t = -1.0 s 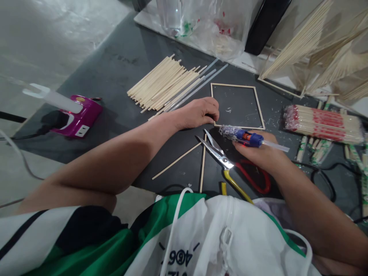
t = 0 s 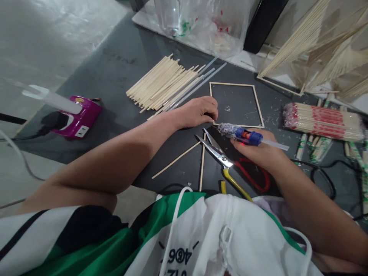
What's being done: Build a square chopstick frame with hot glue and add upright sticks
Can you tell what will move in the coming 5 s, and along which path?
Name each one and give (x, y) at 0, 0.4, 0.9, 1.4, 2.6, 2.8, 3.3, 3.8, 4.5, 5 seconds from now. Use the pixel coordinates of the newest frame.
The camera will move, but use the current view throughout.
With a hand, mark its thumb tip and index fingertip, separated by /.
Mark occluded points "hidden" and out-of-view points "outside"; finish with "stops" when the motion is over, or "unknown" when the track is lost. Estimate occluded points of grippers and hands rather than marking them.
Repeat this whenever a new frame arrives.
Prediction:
blue hot glue gun: (243, 135) (243, 135) (283, 148) (299, 161) (329, 164) stops
right hand: (234, 140)/(241, 146) (233, 140)/(241, 145) (267, 152)/(279, 152) (310, 163)/(304, 151) outside/(332, 182) (243, 132)/(242, 133) (225, 124)/(219, 127) (225, 124)/(219, 127) (225, 124)/(219, 126) (223, 130)/(215, 128)

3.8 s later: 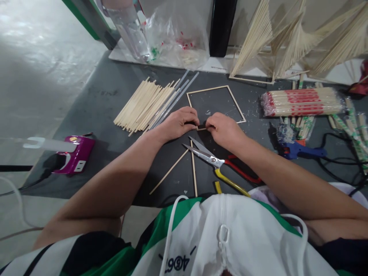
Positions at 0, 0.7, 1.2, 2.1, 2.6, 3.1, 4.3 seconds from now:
right hand: (210, 127)/(206, 131) (210, 127)/(206, 130) (208, 133)/(202, 132) (211, 140)/(209, 141) (255, 113)/(253, 114) (251, 121)/(247, 121) (249, 122)/(246, 122)

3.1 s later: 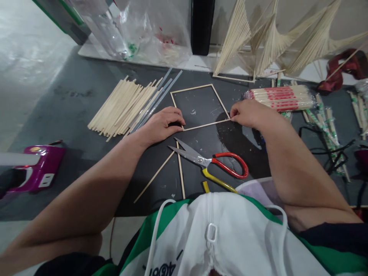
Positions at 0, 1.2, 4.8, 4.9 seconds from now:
left hand: (183, 128)/(184, 127) (182, 128)/(185, 127) (170, 105)/(174, 100) (169, 104)/(173, 99)

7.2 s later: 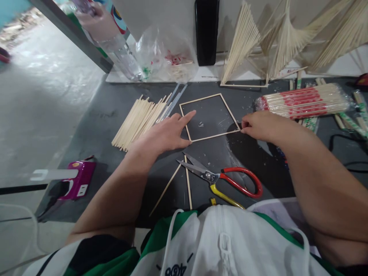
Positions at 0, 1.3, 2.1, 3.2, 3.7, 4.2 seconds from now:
left hand: (189, 141)/(194, 111) (187, 136)/(190, 132) (187, 136)/(192, 128) (176, 120)/(184, 118) (177, 115)/(182, 111) (178, 112)/(182, 111)
right hand: (245, 130)/(245, 131) (242, 129)/(243, 130) (244, 130)/(240, 131) (244, 128)/(237, 123) (245, 128)/(237, 115) (234, 122)/(226, 110)

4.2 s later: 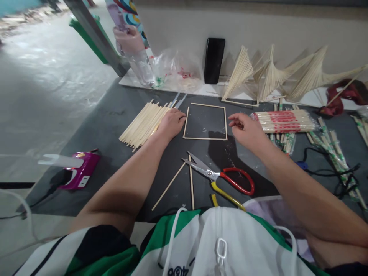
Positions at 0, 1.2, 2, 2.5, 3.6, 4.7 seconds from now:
blue hot glue gun: (298, 163) (298, 163) (298, 163) (298, 163) (283, 157) (204, 97)
left hand: (185, 118)/(187, 118) (184, 113)/(188, 114) stops
right hand: (233, 129)/(226, 120) (203, 105)/(197, 101) (202, 109)/(196, 108) (202, 108)/(196, 106) (288, 163)/(279, 153) (199, 108)/(205, 112)

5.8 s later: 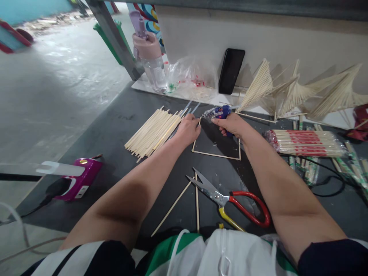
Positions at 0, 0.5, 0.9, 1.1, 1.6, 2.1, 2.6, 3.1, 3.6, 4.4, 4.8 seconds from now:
blue hot glue gun: (221, 113) (221, 113) (230, 108) (227, 110) (221, 114) stops
right hand: (210, 122)/(219, 124) (210, 122)/(219, 126) (220, 119)/(226, 120) (223, 121)/(225, 119) (220, 124)/(219, 122) stops

